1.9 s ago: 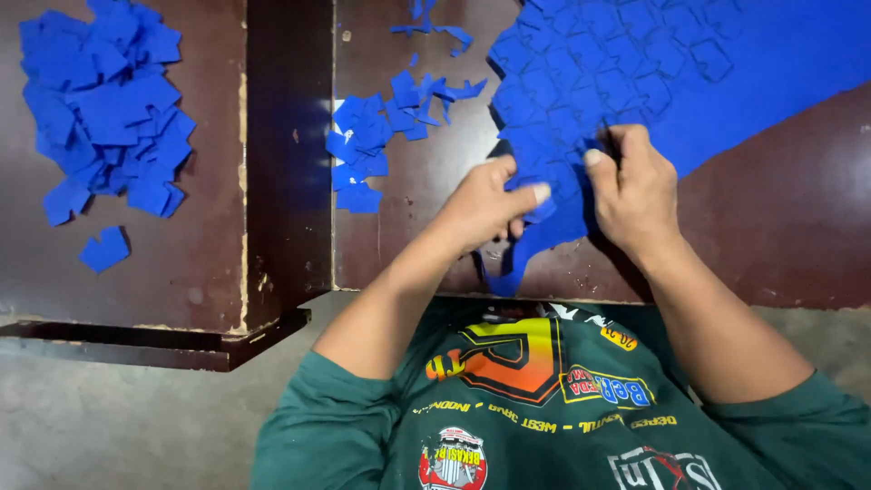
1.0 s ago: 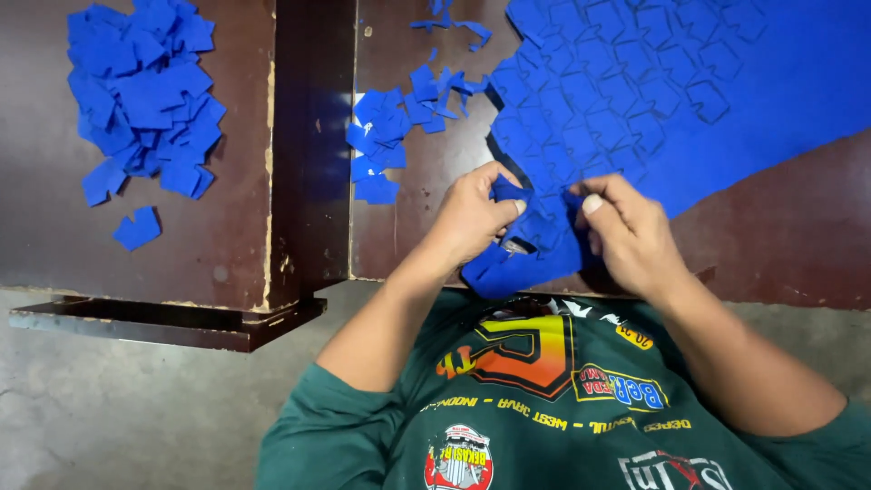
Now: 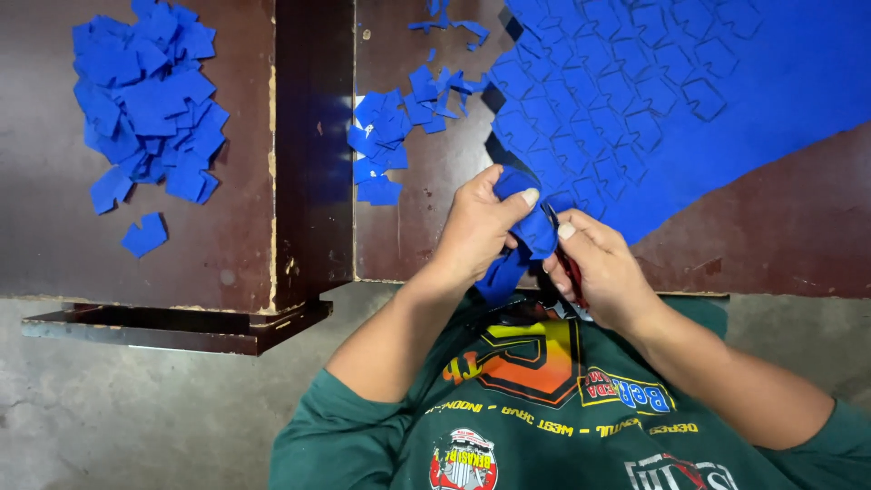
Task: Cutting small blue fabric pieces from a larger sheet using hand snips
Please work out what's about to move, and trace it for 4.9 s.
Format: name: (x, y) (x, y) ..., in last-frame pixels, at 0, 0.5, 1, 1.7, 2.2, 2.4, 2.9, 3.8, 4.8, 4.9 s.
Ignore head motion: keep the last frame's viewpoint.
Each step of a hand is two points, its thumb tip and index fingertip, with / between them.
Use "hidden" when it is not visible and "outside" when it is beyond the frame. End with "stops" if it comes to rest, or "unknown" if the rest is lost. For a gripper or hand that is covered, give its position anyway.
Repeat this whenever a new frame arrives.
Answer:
large blue fabric sheet: (660, 88) (653, 89) (650, 84) (628, 85) (632, 84) (630, 84) (684, 33) (695, 43) (696, 63) (706, 67)
red-handled snips: (566, 252) (566, 253) (624, 119) (613, 173) (610, 163) (616, 163) (762, 176) (677, 230) (707, 87) (668, 80)
left hand: (534, 194)/(528, 191) (520, 188)/(517, 190) (526, 208)/(531, 196) (541, 188)/(542, 184) (545, 200)/(536, 200) (564, 214)/(548, 212) (655, 167)/(640, 160) (676, 160)/(672, 158) (584, 209)/(600, 207) (554, 207)/(578, 206)
right hand: (558, 227)/(541, 250) (573, 255)/(564, 237) (621, 135)/(637, 102) (614, 190)/(605, 161) (602, 187)/(616, 138) (619, 179)/(617, 137) (780, 147)/(775, 134) (687, 216)/(661, 209) (707, 98)/(710, 73) (669, 98)/(677, 68)

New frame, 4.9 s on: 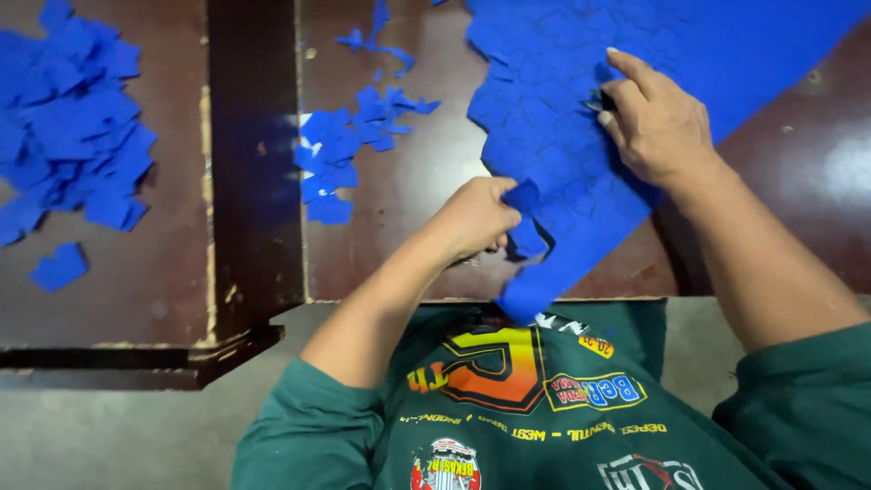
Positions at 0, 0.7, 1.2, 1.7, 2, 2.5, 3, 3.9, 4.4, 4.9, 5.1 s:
large blue fabric sheet: (633, 88) (704, 96) (686, 97) (660, 99) (652, 95) (646, 88) (635, 87) (619, 88) (636, 71) stops
red-handled snips: (602, 99) hidden hidden (530, 129) (522, 137) (491, 157) (481, 165) (470, 169) (505, 158) (491, 155) (491, 149)
left hand: (504, 219)/(527, 218) (509, 136)/(522, 119) (478, 113)/(485, 99) (470, 113)/(466, 102) (464, 125)/(460, 97) (453, 125)/(454, 126) (448, 123)/(451, 127) (441, 134)/(443, 137) (466, 118)/(467, 118) (460, 123)/(463, 123) (458, 122)/(461, 124)
right hand: (604, 116)/(609, 89) (572, 129)/(558, 121) (536, 110)/(543, 100) (531, 112)/(511, 111) (525, 130)/(506, 123) (494, 148)/(476, 156) (484, 158)/(469, 168) (469, 160)/(462, 180) (500, 143)/(489, 156) (490, 145)/(483, 162) (490, 141)/(481, 156)

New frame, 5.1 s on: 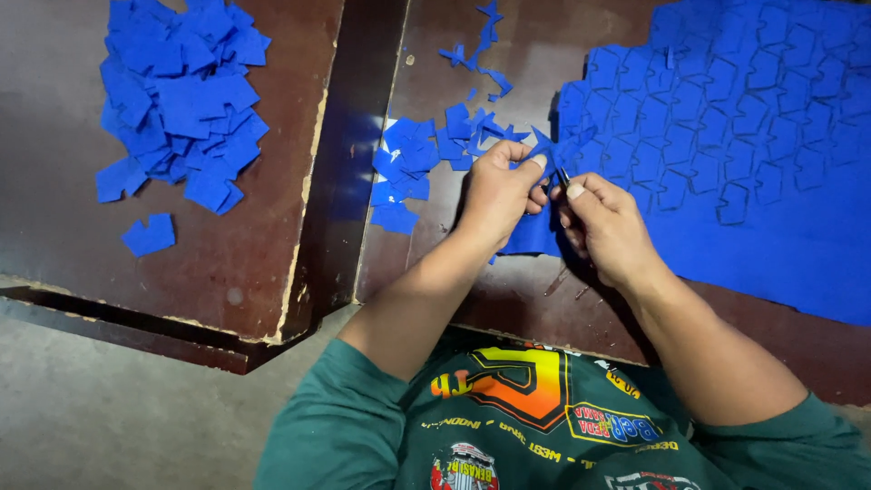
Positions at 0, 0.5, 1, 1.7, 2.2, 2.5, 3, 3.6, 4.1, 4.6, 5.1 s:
left hand: (540, 160)/(540, 161) (538, 161)/(541, 161) (536, 156)/(538, 159) (540, 161)/(541, 163) (541, 161)/(543, 166) (542, 160)/(544, 166) (546, 163)/(547, 169) (548, 169)/(548, 175) (553, 179)/(551, 183) (550, 181)/(549, 185) (550, 188)/(552, 188)

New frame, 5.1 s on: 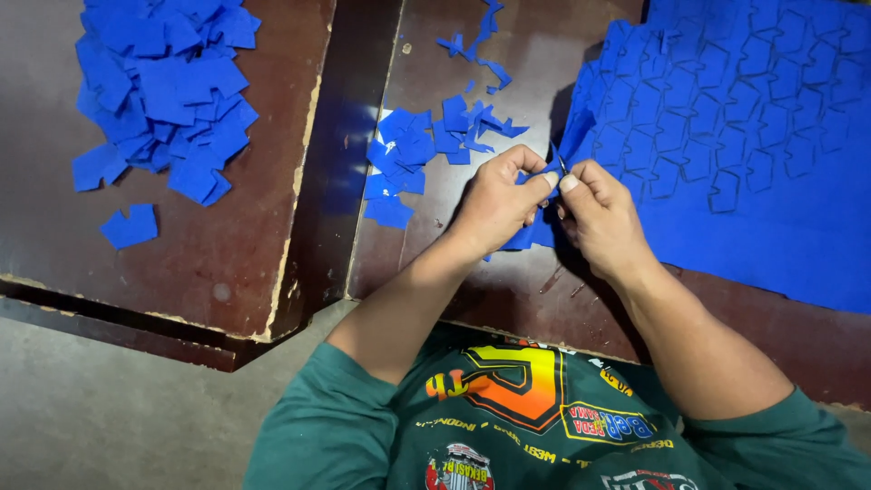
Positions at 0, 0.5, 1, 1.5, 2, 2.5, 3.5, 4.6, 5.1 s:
large blue fabric sheet: (729, 140) (729, 141) (746, 152) (749, 176) (738, 190) (732, 182) (733, 174) stops
red-handled snips: (565, 178) (563, 180) (556, 213) (690, 116) (673, 161) (693, 151) (647, 164) (641, 155) (642, 154)
left hand: (549, 183)/(551, 183) (544, 190)/(547, 186) (607, 126)/(607, 112) (585, 169)/(582, 158) (623, 138)/(631, 108) (637, 157)/(646, 118) (623, 106)/(617, 112) (630, 108)/(624, 121) (635, 111)/(632, 122)
right hand: (567, 178)/(561, 193) (568, 178)/(558, 189) (558, 214)/(559, 233) (695, 115)/(678, 115) (684, 141)/(666, 134) (667, 143)/(687, 121) (653, 154)/(629, 139) (647, 151)/(624, 153) (647, 149)/(626, 149)

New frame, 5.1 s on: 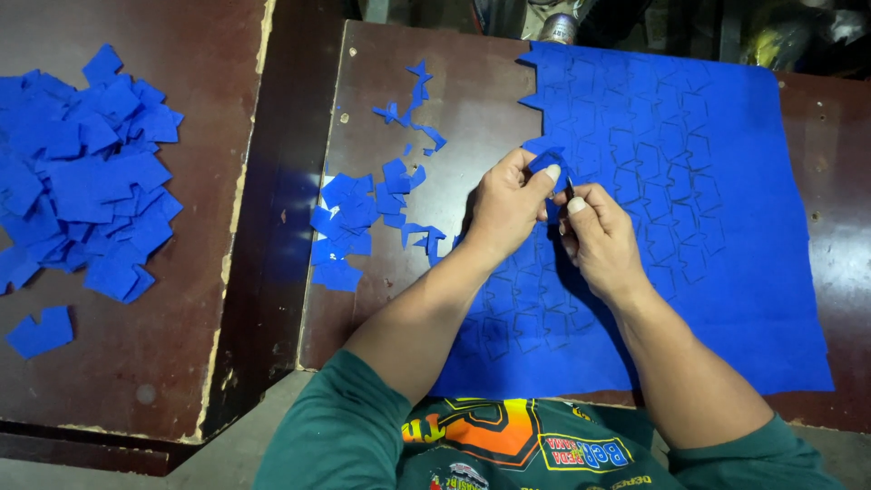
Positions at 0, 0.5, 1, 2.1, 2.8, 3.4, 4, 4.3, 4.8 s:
red-handled snips: (572, 204) (573, 203) (573, 202) (621, 199) (573, 216) (564, 211) (567, 204) stops
left hand: (557, 170)/(556, 179) (557, 172)/(556, 183) (558, 179)/(558, 188) (571, 217)/(570, 209) (538, 169)/(544, 158) (534, 163)/(543, 149) (545, 172)/(552, 164) stops
right hand: (575, 200)/(557, 201) (576, 201)/(559, 202) (578, 198)/(563, 204) (594, 192)/(608, 185) (581, 205)/(561, 189) (572, 202)/(549, 202) stops

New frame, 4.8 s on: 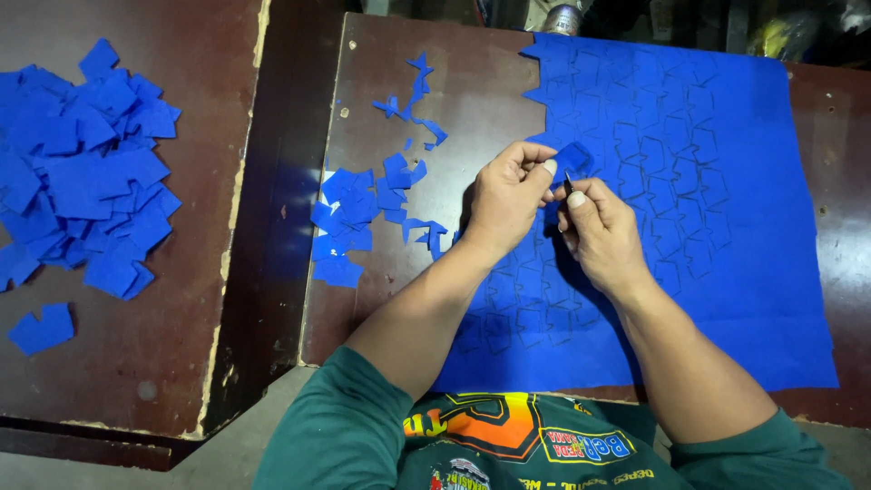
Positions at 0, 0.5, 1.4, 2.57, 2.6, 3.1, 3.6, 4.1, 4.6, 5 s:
left hand: (548, 165)/(555, 159) (549, 168)/(556, 159) (544, 164)/(551, 156) (554, 167)/(550, 167) (555, 168)/(552, 167) (556, 167)/(551, 170) (559, 170)/(553, 172) stops

